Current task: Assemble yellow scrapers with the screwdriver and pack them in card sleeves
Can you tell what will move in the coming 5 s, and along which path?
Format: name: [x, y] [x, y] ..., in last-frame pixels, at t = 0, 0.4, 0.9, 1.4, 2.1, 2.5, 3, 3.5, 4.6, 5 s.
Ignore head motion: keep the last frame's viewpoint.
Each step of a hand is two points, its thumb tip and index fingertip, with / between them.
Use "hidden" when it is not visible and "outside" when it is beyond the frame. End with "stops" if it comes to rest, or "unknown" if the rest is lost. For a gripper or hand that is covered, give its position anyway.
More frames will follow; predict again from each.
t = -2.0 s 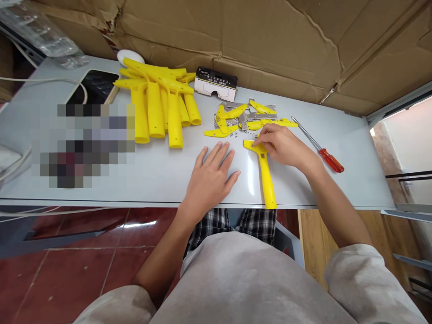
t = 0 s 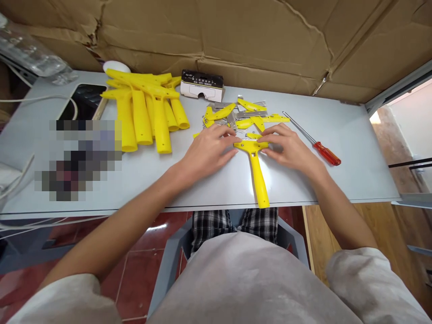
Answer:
left hand: [234, 149]/[240, 143] [237, 148]/[239, 145] [237, 148]/[239, 147] [237, 148]/[240, 148] [237, 148]/[243, 146] [236, 148]/[238, 142] [236, 148]/[237, 145] [236, 148]/[240, 143] [256, 170]/[251, 159] [257, 164]/[252, 141]
right hand: [264, 150]/[256, 144] [263, 151]/[258, 148] [262, 150]/[257, 150] [261, 151]/[256, 151] [261, 150]/[256, 151] [263, 150]/[257, 151] [265, 150]/[259, 150] [275, 142]/[269, 141] [280, 138]/[274, 136] [279, 140]/[274, 137]

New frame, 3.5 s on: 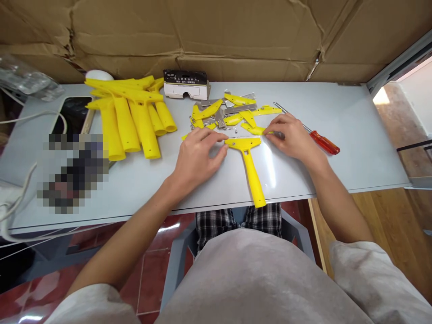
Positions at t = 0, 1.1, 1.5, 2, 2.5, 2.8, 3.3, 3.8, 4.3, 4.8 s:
yellow scraper with blade: [250, 166] [245, 161] [244, 161] [246, 152] [246, 151] [245, 151] [244, 151] [212, 161] [213, 151] [216, 150]
left hand: [226, 146]/[229, 140] [249, 166]/[243, 155] [249, 160]/[243, 136] [243, 158]/[242, 135] [242, 156]/[241, 137] [241, 157]/[241, 137] [237, 158]/[241, 137] [228, 162]/[221, 159] [230, 150]/[221, 146] [232, 152]/[225, 152]
right hand: [268, 135]/[262, 135] [273, 131]/[267, 129] [272, 132]/[267, 129] [271, 134]/[266, 130] [271, 133]/[261, 134] [268, 139]/[253, 142] [320, 124]/[308, 122] [304, 137]/[299, 129] [286, 121]/[278, 126] [243, 127]/[246, 129]

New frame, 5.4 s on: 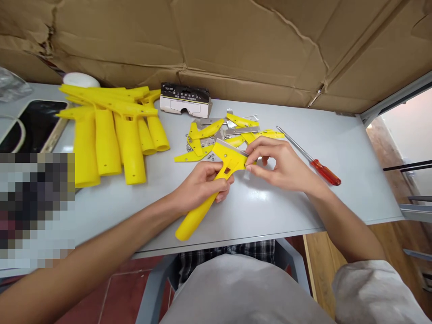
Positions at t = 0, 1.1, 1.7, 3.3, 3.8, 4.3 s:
yellow scraper with blade: [216, 183] [206, 182] [210, 186] stops
red-handled screwdriver: [313, 163] [322, 165] [329, 193] [317, 181] [316, 169] [320, 169]
left hand: [231, 188]/[225, 189] [226, 181]/[216, 177] [228, 184]/[221, 181] [228, 176]/[217, 176] [226, 179]/[219, 177] [226, 181]/[221, 179]
right hand: [247, 168]/[247, 169] [329, 171]/[327, 163] [345, 203]/[336, 193] [342, 198]/[357, 178] [342, 188]/[358, 172] [349, 187]/[359, 166]

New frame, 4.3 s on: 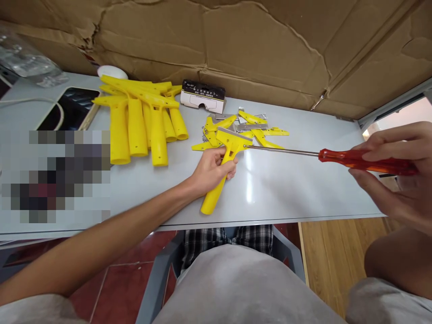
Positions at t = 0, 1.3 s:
red-handled screwdriver: [322, 156] [315, 132]
right hand: [345, 172]/[354, 154] [357, 133]/[354, 122]

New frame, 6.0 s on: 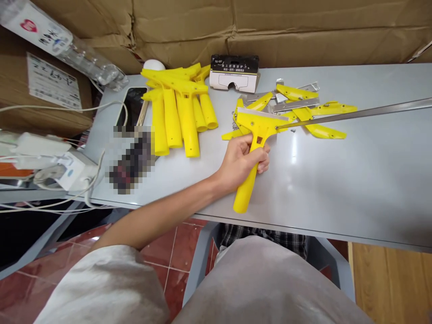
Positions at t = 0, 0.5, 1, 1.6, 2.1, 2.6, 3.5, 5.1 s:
yellow scraper with blade: [253, 157] [252, 158] [254, 158] [252, 156] [253, 157] [254, 155] [253, 156] [261, 168]
left hand: [274, 155]/[259, 153] [271, 154]/[259, 152] [273, 152]/[260, 151] [274, 153]/[260, 149] [271, 153]/[261, 149] [272, 153]/[261, 149] [272, 153]/[263, 149] [273, 166]/[279, 158]

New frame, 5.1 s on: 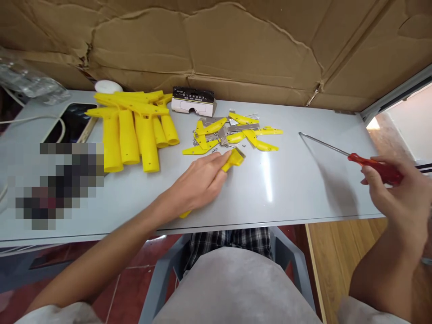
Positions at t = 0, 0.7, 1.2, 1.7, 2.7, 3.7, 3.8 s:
yellow scraper with blade: [217, 176] [232, 179] [231, 181] [231, 181] [234, 178] [225, 183] [225, 183]
red-handled screwdriver: [351, 157] [316, 165] [318, 164] [315, 160] stops
left hand: [227, 174]/[232, 167] [244, 174]/[237, 169] [194, 130]/[196, 127] [181, 133]/[195, 128] [194, 135]/[196, 140] [194, 140]/[197, 144] [196, 142]/[199, 146]
right hand: [362, 172]/[368, 162] [320, 177]/[323, 168] [317, 179]/[323, 165] [313, 162]/[316, 159] [242, 186]/[244, 190] [234, 210]/[226, 197] [234, 210]/[226, 197]

